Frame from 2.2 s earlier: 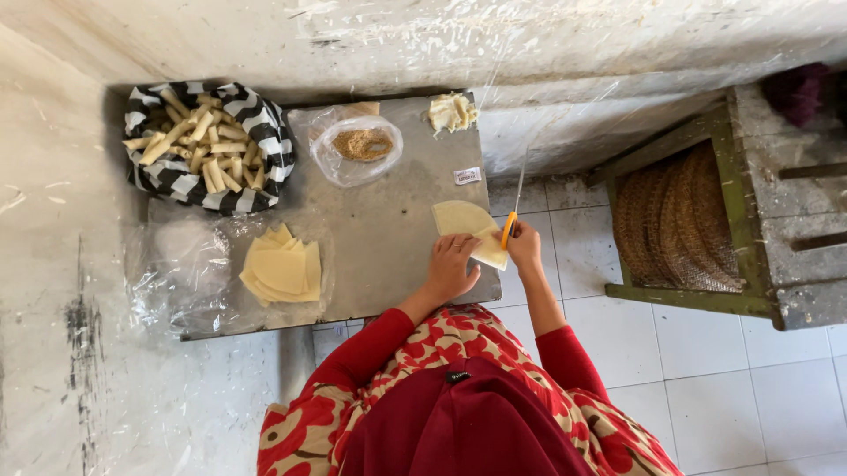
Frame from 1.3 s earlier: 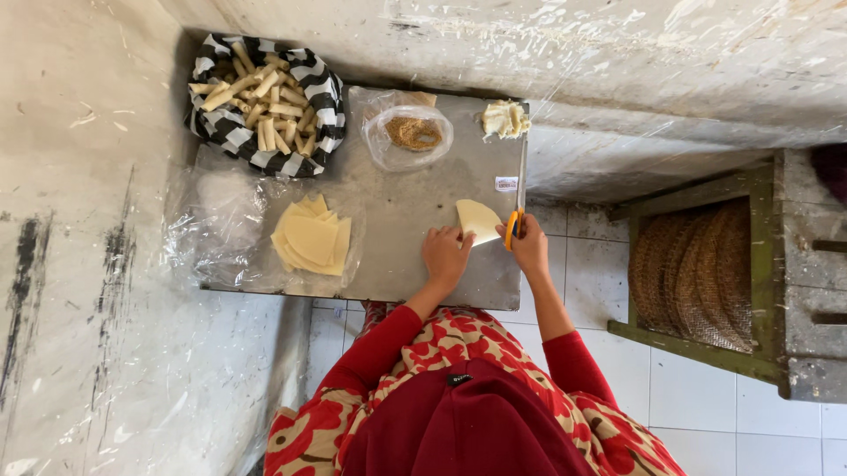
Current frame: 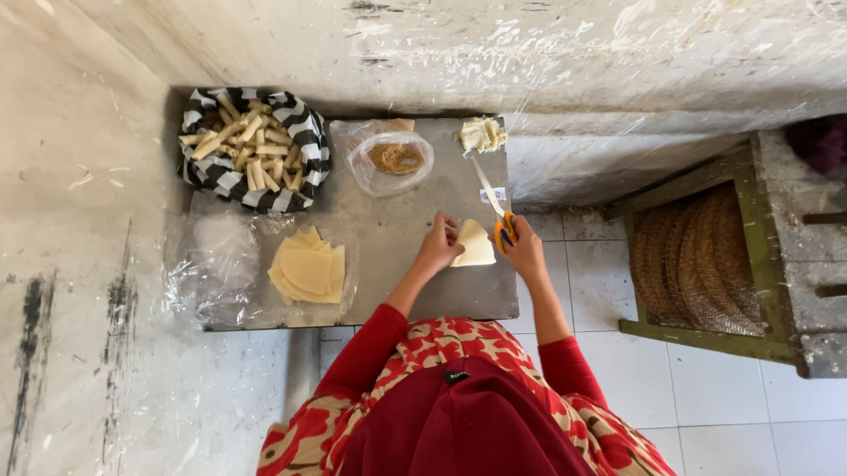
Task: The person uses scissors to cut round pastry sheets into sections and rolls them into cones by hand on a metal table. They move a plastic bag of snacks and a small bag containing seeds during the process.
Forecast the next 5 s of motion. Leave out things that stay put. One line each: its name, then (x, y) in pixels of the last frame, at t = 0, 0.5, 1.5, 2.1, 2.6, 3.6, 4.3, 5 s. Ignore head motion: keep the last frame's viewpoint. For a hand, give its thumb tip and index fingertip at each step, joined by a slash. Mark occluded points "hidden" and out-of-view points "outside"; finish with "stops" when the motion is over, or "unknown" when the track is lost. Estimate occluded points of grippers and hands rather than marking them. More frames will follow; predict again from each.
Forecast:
orange-handled scissors: (499, 213) (503, 215) (482, 297) (460, 313) (456, 310) (443, 316) (443, 323) (466, 306)
folded yellow pastry sheets: (474, 245) (460, 227) (404, 229) (386, 235) (382, 249) (389, 270) (405, 289) (393, 254)
left hand: (462, 248)/(452, 226) (452, 233)/(434, 214) (385, 223)/(404, 218) (366, 228)/(375, 222) (360, 246)/(369, 239) (371, 267)/(377, 267) (389, 286)/(376, 299) (362, 258)/(375, 243)
right hand: (490, 238)/(508, 229) (474, 237)/(491, 226) (490, 344)/(456, 316) (486, 335)/(449, 350) (484, 328)/(464, 353) (483, 350)/(464, 363) (482, 348)/(455, 362) (490, 354)/(460, 347)

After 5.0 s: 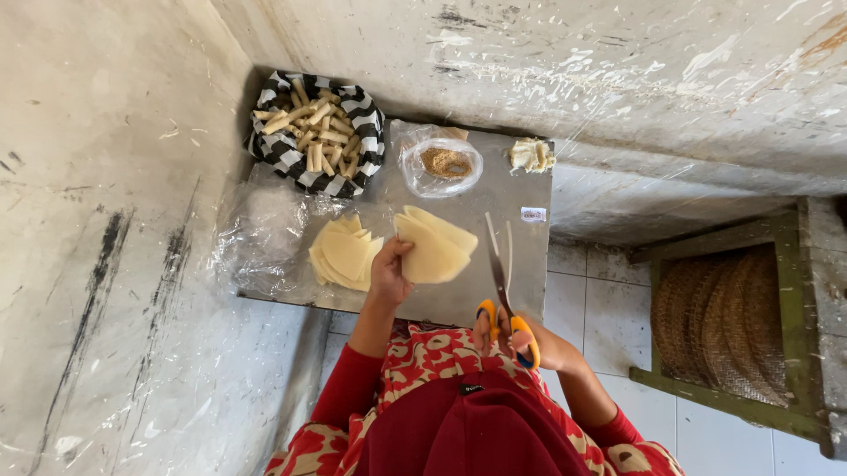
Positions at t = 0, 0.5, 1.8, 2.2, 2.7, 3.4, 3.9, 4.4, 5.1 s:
orange-handled scissors: (504, 299) (516, 242) (468, 217) (467, 220) (484, 236) (462, 221) (481, 208) (488, 226) (479, 218)
folded yellow pastry sheets: (433, 246) (452, 270) (446, 261) (439, 231) (427, 223) (439, 226) (450, 233) (448, 241) (426, 226)
left hand: (403, 245)/(417, 234) (432, 260)/(447, 249) (432, 233)/(454, 240) (435, 214)/(432, 186) (414, 217)/(396, 193) (411, 215)/(422, 198) (448, 233)/(436, 199) (448, 243)/(441, 198) (413, 216)/(416, 210)
right hand: (524, 345)/(490, 340) (482, 268)/(494, 259) (455, 241)/(471, 231) (462, 246)/(479, 238) (473, 260)/(484, 256) (454, 239)/(472, 231) (472, 228)/(488, 214) (467, 235)/(478, 225) (447, 240)/(463, 227)

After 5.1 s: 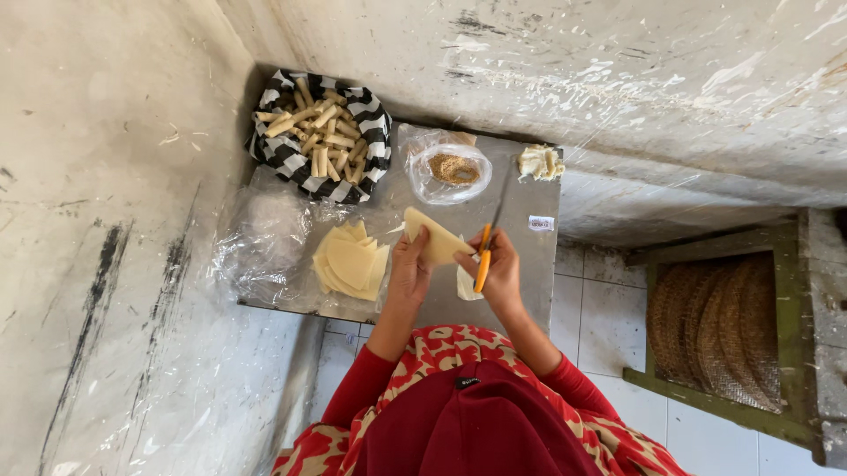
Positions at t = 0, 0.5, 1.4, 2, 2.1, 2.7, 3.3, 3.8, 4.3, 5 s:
orange-handled scissors: (491, 234) (469, 303) (457, 292) (451, 295) (452, 297) (453, 296) (525, 220) (453, 155) (435, 121) (408, 97)
folded yellow pastry sheets: (435, 239) (399, 216) (378, 221) (394, 237) (403, 240) (417, 257) (399, 303) (399, 311) (363, 294) (338, 256)
left hand: (422, 229)/(424, 222) (387, 206)/(395, 208) (363, 215)/(364, 207) (386, 230)/(384, 221) (399, 237)/(396, 223) (417, 254)/(417, 239) (389, 296)/(390, 288) (389, 306)/(389, 298) (350, 294)/(355, 285) (324, 253)/(331, 246)
right hand: (457, 255)/(474, 242) (495, 320)/(461, 347) (498, 308)/(476, 336) (490, 316)/(472, 340) (499, 324)/(472, 347) (488, 307)/(465, 326) (530, 239)/(543, 232) (475, 161)/(481, 144) (460, 106)/(448, 98) (469, 89)/(480, 85)

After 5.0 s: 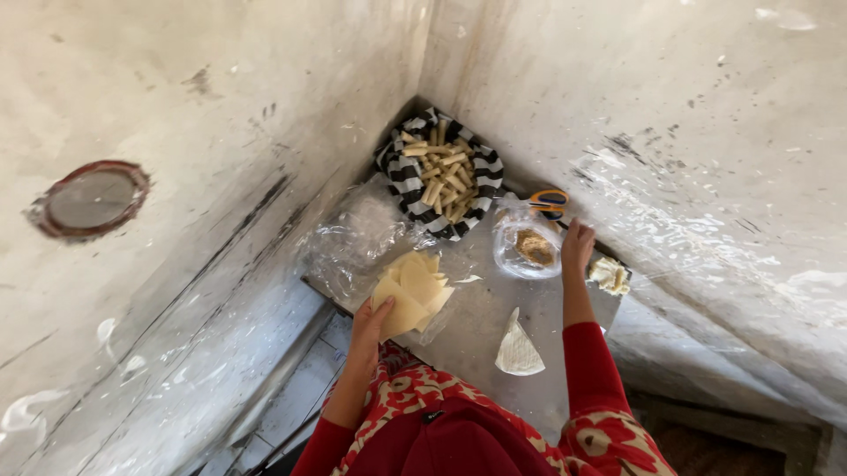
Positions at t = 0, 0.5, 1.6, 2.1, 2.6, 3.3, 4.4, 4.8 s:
folded yellow pastry sheets: (398, 307) (415, 293) (417, 288) (415, 291) (424, 289) hidden hidden hidden
whitish pastry wedge: (517, 348) (517, 348) (517, 348) (517, 348) (517, 348) (493, 353) hidden hidden
stack of cut pastry sections: (420, 278) (420, 278) (420, 278) (420, 278) (420, 278) (397, 289) (397, 275) (396, 271)
small clear bag of seeds: (531, 246) (531, 246) (506, 252) (522, 253) (515, 253) stops
left hand: (390, 299)/(394, 294) (413, 284)/(415, 280) (412, 281)/(414, 273) (409, 279)/(412, 272) (418, 279)/(422, 274) (392, 297)/(377, 257) (378, 282)/(374, 263) (386, 289)/(378, 257)
right hand: (570, 217)/(579, 218) (545, 246)/(548, 248) (550, 243)/(555, 245) (559, 232)/(572, 228) (440, 294)/(441, 276) (495, 355)/(507, 350) (399, 295)/(403, 276) (390, 288)/(402, 271)

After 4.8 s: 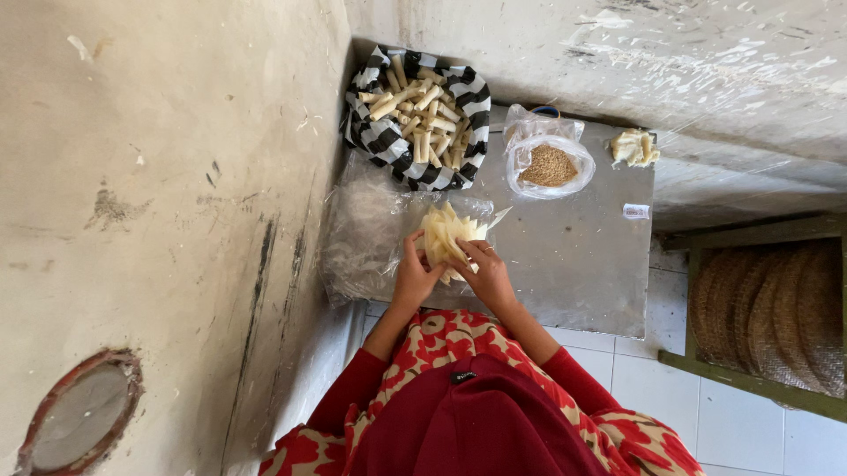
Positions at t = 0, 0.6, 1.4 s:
stack of cut pastry sections: (450, 239) (468, 239) (458, 240)
right hand: (453, 261)/(458, 239) (492, 238)/(482, 237) (469, 250)/(477, 220)

